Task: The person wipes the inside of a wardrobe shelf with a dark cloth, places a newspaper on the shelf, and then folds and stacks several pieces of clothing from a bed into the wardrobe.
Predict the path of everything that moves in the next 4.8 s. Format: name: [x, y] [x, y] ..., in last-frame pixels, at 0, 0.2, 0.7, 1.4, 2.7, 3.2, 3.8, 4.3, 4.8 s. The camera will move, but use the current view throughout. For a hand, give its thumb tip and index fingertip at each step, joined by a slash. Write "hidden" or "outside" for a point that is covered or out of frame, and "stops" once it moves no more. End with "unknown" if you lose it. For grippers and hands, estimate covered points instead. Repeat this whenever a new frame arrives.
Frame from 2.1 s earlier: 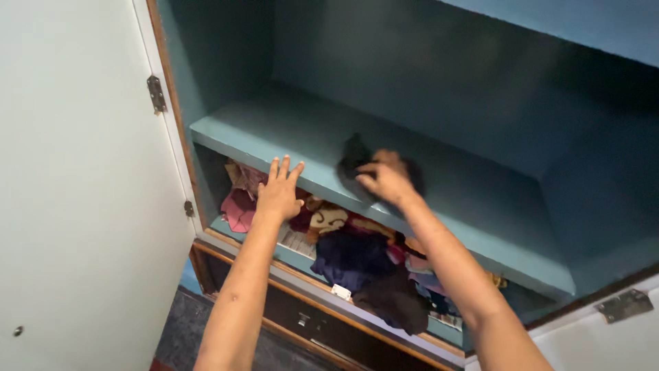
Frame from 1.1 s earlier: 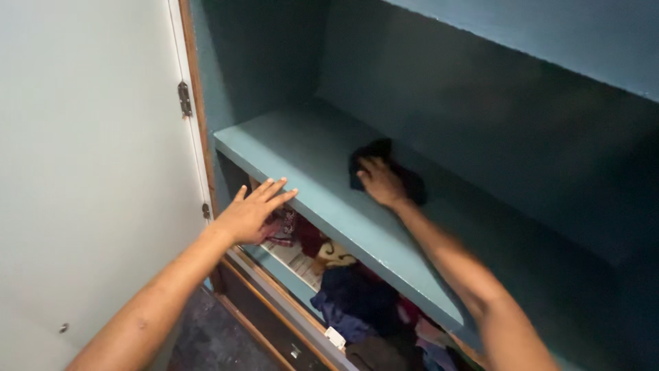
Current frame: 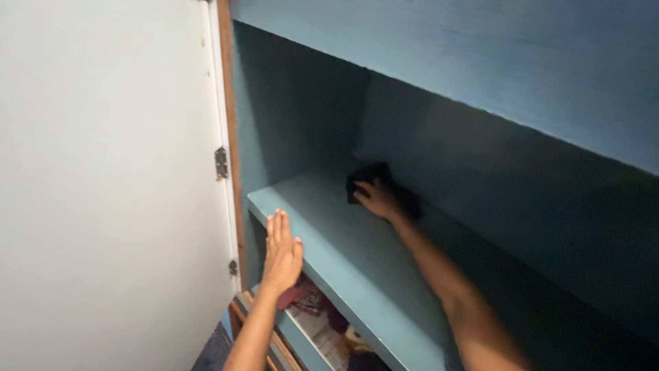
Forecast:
dark cloth: [381, 191] [319, 192] [377, 197] [571, 345] [447, 362] outside [404, 268] [397, 242] [369, 198]
left hand: [296, 238]/[280, 213] [299, 237]/[285, 211] [289, 237]/[272, 212] [331, 287]/[340, 257] [341, 289]/[339, 261] [318, 289]/[328, 258] [302, 262]/[303, 232] [297, 233]/[296, 212] [264, 218]/[257, 200]
right hand: [351, 193]/[352, 180] [293, 212]/[286, 196] [352, 195]/[360, 186] [524, 312]/[550, 310] [405, 344]/[418, 321] [522, 343]/[545, 335] [375, 267]/[383, 250] [367, 241]/[377, 227] [343, 197]/[351, 186]

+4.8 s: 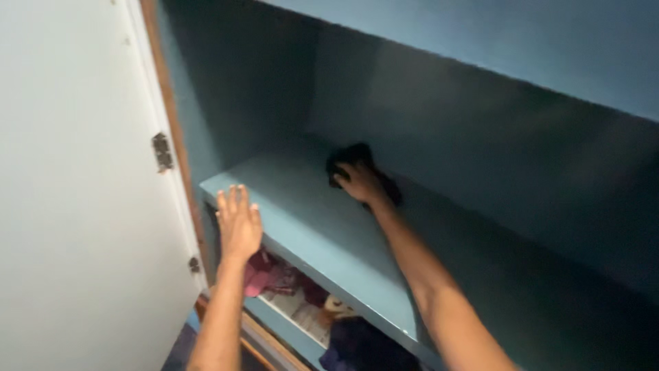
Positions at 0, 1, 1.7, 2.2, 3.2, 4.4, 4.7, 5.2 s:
dark cloth: [360, 172] [399, 191] [606, 291] [527, 290] outside [545, 223] [412, 174] [651, 142]
left hand: [255, 207]/[241, 188] [321, 225]/[317, 202] [471, 274]/[464, 247] [441, 276]/[435, 238] [533, 280]/[524, 251] [417, 232]/[404, 204] [422, 189]/[392, 161] [442, 184]/[418, 162]
right hand: [334, 174]/[338, 161] [386, 195]/[383, 182] [570, 274]/[588, 267] [502, 285]/[511, 269] outside [529, 227]/[528, 215] [414, 199]/[406, 180] [643, 121]/outside

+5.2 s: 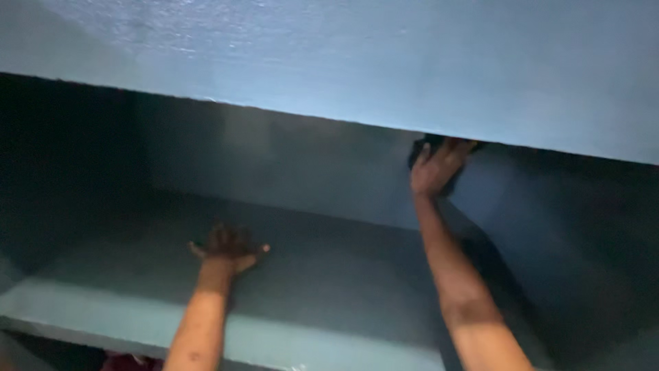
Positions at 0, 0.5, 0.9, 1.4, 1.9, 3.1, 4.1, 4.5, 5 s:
dark cloth: [438, 158] [271, 170] [349, 145] [258, 179] [187, 206] [109, 138] [178, 202] [123, 253] [219, 255]
left hand: [267, 247]/[242, 227] [253, 250]/[237, 228] [235, 251]/[221, 231] [209, 249]/[196, 234] [176, 242]/[163, 236] [13, 267]/outside [23, 258]/outside [29, 266]/outside [145, 343]/[134, 309]
right hand: [425, 140]/[456, 127] [265, 188]/[264, 172] [318, 132]/[323, 123] [199, 110]/[205, 94] [185, 217]/[178, 211] [88, 125]/[101, 107] [167, 185]/[181, 176] [102, 267]/[109, 239] [207, 267]/[210, 247]

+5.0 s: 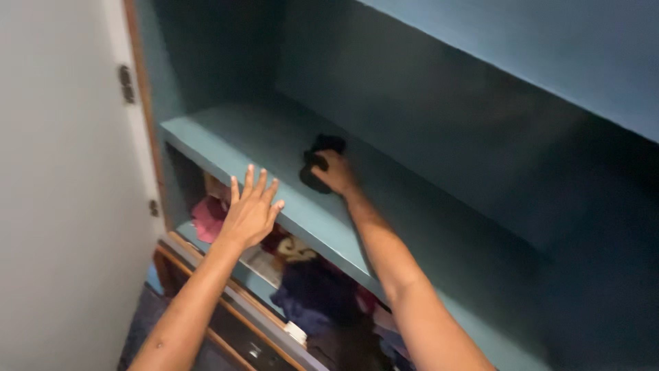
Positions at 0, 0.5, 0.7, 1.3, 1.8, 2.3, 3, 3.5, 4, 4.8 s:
dark cloth: [322, 163] [427, 221] [378, 231] [478, 301] [317, 189] [409, 204] [444, 277] [291, 200] [203, 135] [253, 266]
white wardrobe door: [64, 185] [64, 185] [64, 185] [64, 185] [64, 185] [64, 185] [64, 185] outside outside outside
left hand: [281, 203]/[274, 178] [298, 229]/[293, 198] [308, 234]/[296, 199] [292, 231]/[288, 197] [289, 232]/[285, 188] [313, 252]/[294, 192] [291, 246]/[300, 190] [220, 206]/[217, 180] [141, 233]/[130, 206] [220, 285]/[207, 260]
right hand: [312, 169]/[316, 154] [412, 217]/[428, 206] [358, 235]/[370, 220] [458, 290]/[478, 287] [298, 194]/[305, 177] [393, 196]/[404, 191] [428, 269]/[439, 267] [264, 204]/[280, 190] [185, 149]/[185, 135] [248, 265]/[244, 248]

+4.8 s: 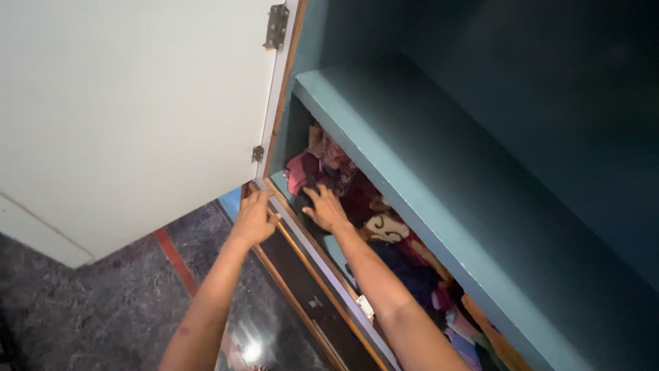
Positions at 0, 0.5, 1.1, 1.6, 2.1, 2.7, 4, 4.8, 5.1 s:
dark cloth: [311, 209] [318, 228] stops
newspaper sheet with red portrait page: hidden hidden outside outside outside outside [386, 149] [402, 150] [400, 153]
newspaper sheet with grey print: hidden hidden hidden hidden hidden hidden [270, 97] [292, 74] [284, 82]
white wardrobe door: [129, 113] [129, 113] [129, 113] [129, 113] outside [136, 93] stops
left hand: [277, 216]/[271, 190] [162, 229]/[154, 215] outside outside outside [33, 191]/outside [348, 177]/[331, 147] [333, 139]/[322, 110] [318, 136]/[304, 102]
right hand: [307, 207]/[306, 189] [168, 229]/[160, 222] outside outside outside [139, 225]/[142, 206] [441, 130]/[456, 106] [370, 191]/[381, 168] [376, 197]/[387, 171]

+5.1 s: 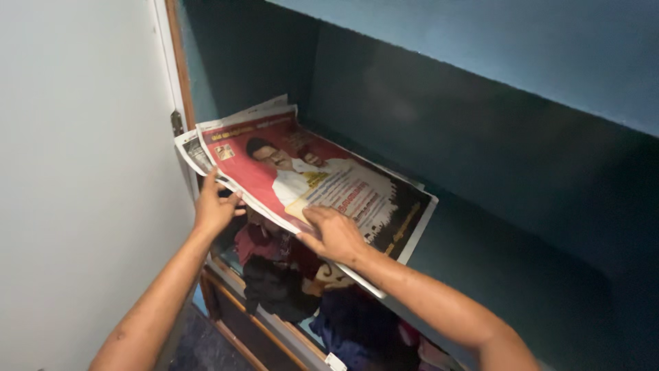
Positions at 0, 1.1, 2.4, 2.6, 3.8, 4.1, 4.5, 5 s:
newspaper sheet with red portrait page: [314, 191] [319, 175] [420, 225] [420, 234] [425, 239] [419, 237] [419, 239] [426, 250]
newspaper sheet with grey print: [194, 153] [211, 140] [287, 156] [285, 155] [276, 155] [272, 155] [270, 153] [278, 162]
left hand: [239, 194]/[218, 166] [241, 176]/[205, 151] [285, 193]/[271, 175] [285, 192]/[270, 172] [272, 184]/[257, 165] [275, 189]/[263, 169] [275, 187]/[262, 166] [307, 220]/[306, 199]
right hand: [301, 234]/[305, 210] [312, 215]/[318, 216] [464, 287]/[458, 279] [470, 296]/[466, 291] [457, 297]/[459, 296] [456, 300]/[459, 298] [458, 302]/[459, 299] [395, 268]/[406, 262]

